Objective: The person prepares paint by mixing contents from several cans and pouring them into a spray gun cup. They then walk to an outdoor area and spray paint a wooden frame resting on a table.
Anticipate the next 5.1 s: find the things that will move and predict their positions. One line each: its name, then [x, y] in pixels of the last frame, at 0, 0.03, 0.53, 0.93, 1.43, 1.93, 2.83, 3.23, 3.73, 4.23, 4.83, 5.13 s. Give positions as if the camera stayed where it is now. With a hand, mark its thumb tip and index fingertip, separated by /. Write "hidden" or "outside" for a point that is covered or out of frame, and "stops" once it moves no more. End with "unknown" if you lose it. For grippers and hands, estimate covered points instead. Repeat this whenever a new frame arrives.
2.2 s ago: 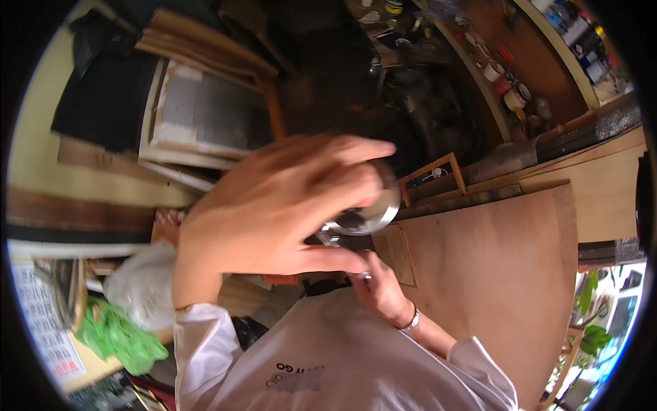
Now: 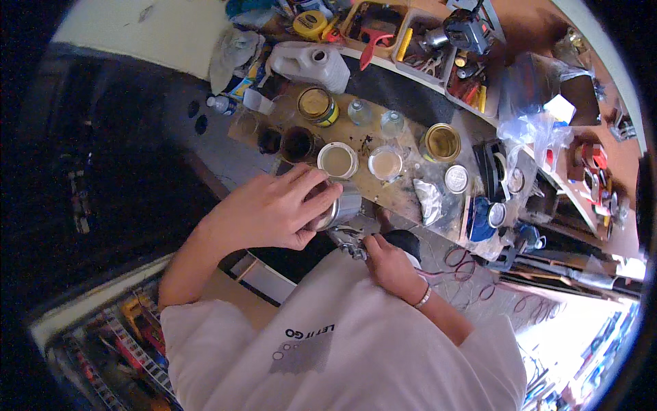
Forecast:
metal spray gun with cup: [344, 218] [346, 215] [326, 206] [313, 195] [371, 204] [381, 197] [359, 170] [347, 162] [338, 159] stops
metal spray cup lid: [320, 203] [322, 199] [301, 171] [292, 164] [266, 130] [272, 181] [272, 190] [276, 191] [276, 189] [273, 187] [270, 187] [275, 187]
left hand: [310, 223]/[338, 186] [307, 220]/[335, 184] [290, 204]/[317, 161] [287, 189]/[304, 143] [249, 121]/[274, 119] [264, 173]/[276, 179] [264, 183]/[275, 189] stops
right hand: [370, 256]/[370, 244] [367, 255]/[368, 242] [347, 251]/[347, 235] [331, 243]/[332, 228] [365, 255]/[371, 241] [380, 241]/[390, 238] [371, 200]/[379, 199] [356, 187]/[365, 190] [346, 183]/[354, 186] stops

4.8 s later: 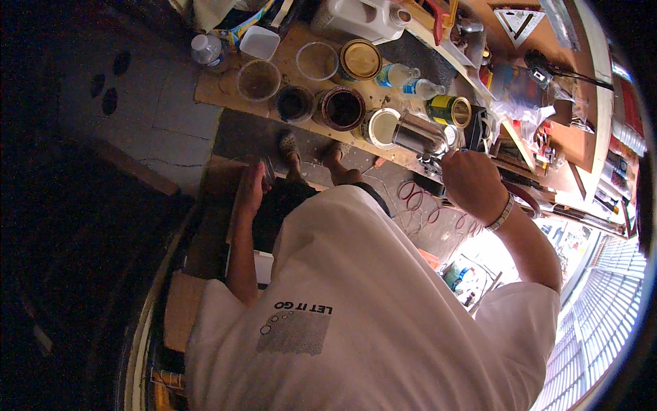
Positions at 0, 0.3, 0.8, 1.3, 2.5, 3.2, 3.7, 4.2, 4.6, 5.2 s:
metal spray gun with cup: [426, 144] [426, 143] [426, 143] [427, 144] [415, 153] [389, 160] [460, 202] [475, 243] [471, 249] [468, 238]
metal spray cup lid: [268, 173] [269, 171] [271, 173] [271, 173] [275, 172] [293, 171] [391, 180] [446, 167] [441, 162] [450, 165]
left hand: [259, 164]/[266, 170] [258, 166]/[266, 171] [262, 165]/[270, 169] [261, 164]/[268, 168] [266, 160]/[273, 167] [290, 159]/[289, 163] [383, 183]/[379, 164] [434, 177]/[442, 152] [428, 170]/[439, 150] [447, 187]/[435, 173]
right hand: [450, 172]/[454, 174] [450, 171]/[455, 174] [449, 170]/[454, 172] [451, 171]/[455, 174] [439, 192]/[444, 182] [393, 198]/[398, 189] [442, 214]/[448, 209] [460, 238]/[456, 237] [455, 241]/[454, 242] [446, 231]/[450, 231]

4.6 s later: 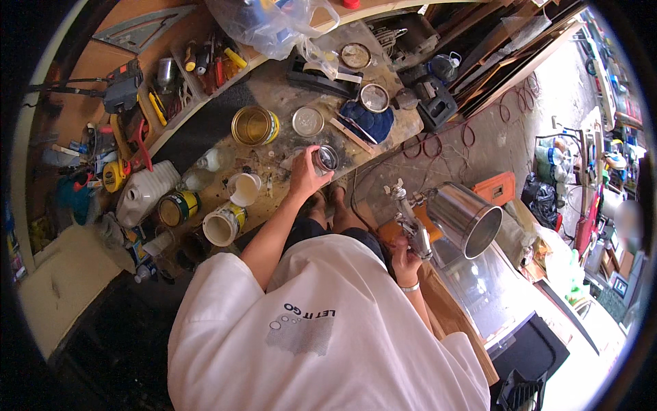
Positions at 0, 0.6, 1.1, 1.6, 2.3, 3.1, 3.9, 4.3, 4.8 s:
metal spray gun with cup: [443, 219] [425, 212] [288, 202] [269, 221] [305, 212] [295, 195] [292, 196] [287, 199] [280, 191]
white rag: [305, 163] [305, 163] [305, 163] [295, 158] [317, 220] [313, 209] [310, 202] [300, 200] [293, 216]
left hand: [331, 172]/[317, 146] [334, 191]/[326, 178] [304, 223]/[291, 210] [272, 233]/[270, 229] [286, 226]/[276, 204] [275, 216]/[259, 194] [270, 214]/[260, 198] [267, 220]/[253, 199] [261, 216]/[248, 197]
right hand: [398, 235]/[404, 233] [378, 232]/[387, 227] [301, 246]/[292, 226] [308, 165]/[301, 153] [361, 201]/[308, 206] [369, 207]/[332, 187] [360, 193]/[311, 196] [342, 194]/[312, 184] [343, 217]/[321, 195]

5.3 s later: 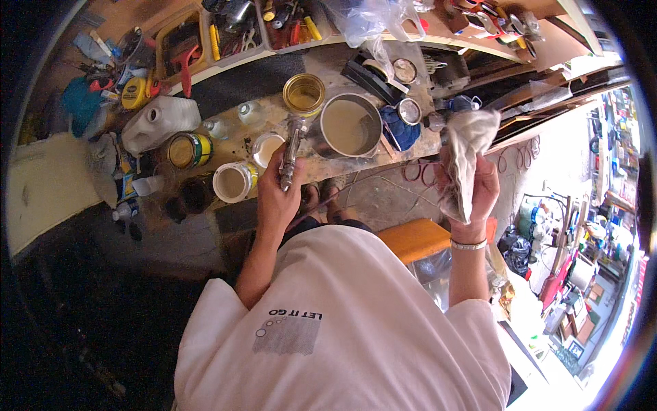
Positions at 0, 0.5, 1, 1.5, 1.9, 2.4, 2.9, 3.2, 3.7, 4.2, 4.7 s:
metal spray gun with cup: [331, 134] [278, 186] [355, 189] [441, 230] [493, 176] [456, 113] [463, 130] [460, 119] [432, 101] [434, 107] [444, 112]
white rag: [465, 159] [339, 174] [310, 143] stops
paint-stained metal can lid: [410, 111] [410, 111] [410, 111] [410, 111] [410, 111] [410, 111] [404, 107] [398, 109] [379, 122] [390, 124] [390, 124]
left hand: [301, 160]/[290, 146] [276, 203]/[275, 194] [334, 207]/[325, 176] [400, 238]/[403, 188] [464, 211]/[464, 175] [422, 192]/[415, 181] [411, 133]/[418, 106] [402, 125]/[416, 107] [391, 130]/[394, 117] [389, 159]/[382, 150] [295, 143]/[260, 153]
right hand: [483, 161]/[460, 138] [347, 171]/[336, 167] [336, 229]/[335, 209] [365, 222]/[374, 201] [435, 207]/[438, 200] [431, 157]/[432, 159] [436, 169]/[437, 171] [432, 155]/[432, 157] [411, 139]/[414, 141] [409, 138]/[412, 140] [410, 138]/[417, 137]

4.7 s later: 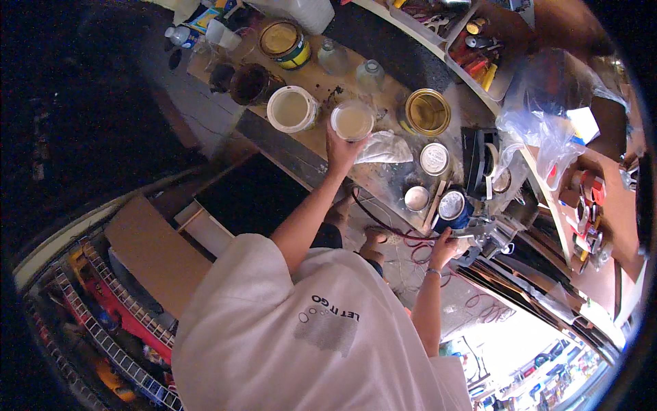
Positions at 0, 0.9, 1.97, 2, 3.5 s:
plastic cup of beige paint: [352, 121] [267, 173] [295, 110] [296, 109] [347, 127]
left hand: [370, 136]/[336, 111] [278, 177]/[244, 152] [289, 109]/[294, 96] [289, 109]/[294, 96] [354, 138]/[335, 112]
right hand: [447, 225]/[452, 229] [445, 220]/[448, 224] [418, 221]/[420, 224] [417, 220]/[420, 223] [409, 240]/[409, 242]

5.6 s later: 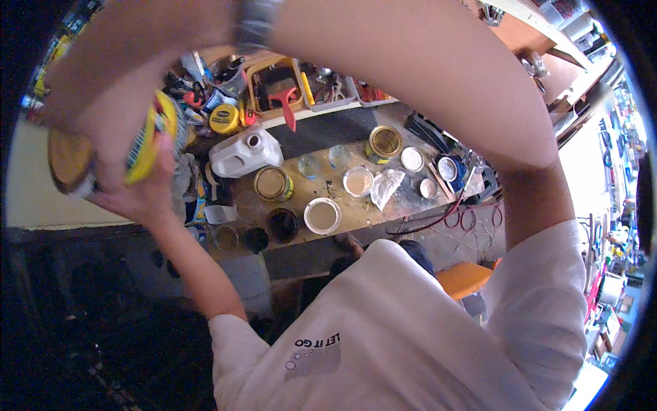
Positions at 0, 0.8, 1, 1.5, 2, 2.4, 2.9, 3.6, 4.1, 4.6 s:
white rag: [386, 187] [386, 187] [386, 187] [386, 187] [386, 187] [379, 181] [388, 173] stops
plastic cup of beige paint: [358, 182] [358, 182] [358, 182] [358, 182] [358, 182] [358, 182] [358, 182] [377, 203] stops
yellow can of white paint: [139, 139] [411, 217] [432, 206] [423, 206] [370, 239] [349, 261] [341, 263] [358, 255] [355, 255] [362, 250]
gold can lid with white underside: [70, 159] [441, 198] [464, 185] [468, 156] [404, 157] stops
left hand: [148, 146]/[75, 163] [424, 238]/[393, 196] [441, 231]/[412, 194] [438, 218]/[404, 198] [391, 249]/[350, 238] [373, 271]/[326, 262] [365, 275]/[316, 262] [376, 269]/[335, 253] [374, 266]/[335, 256] [380, 264]/[341, 250]

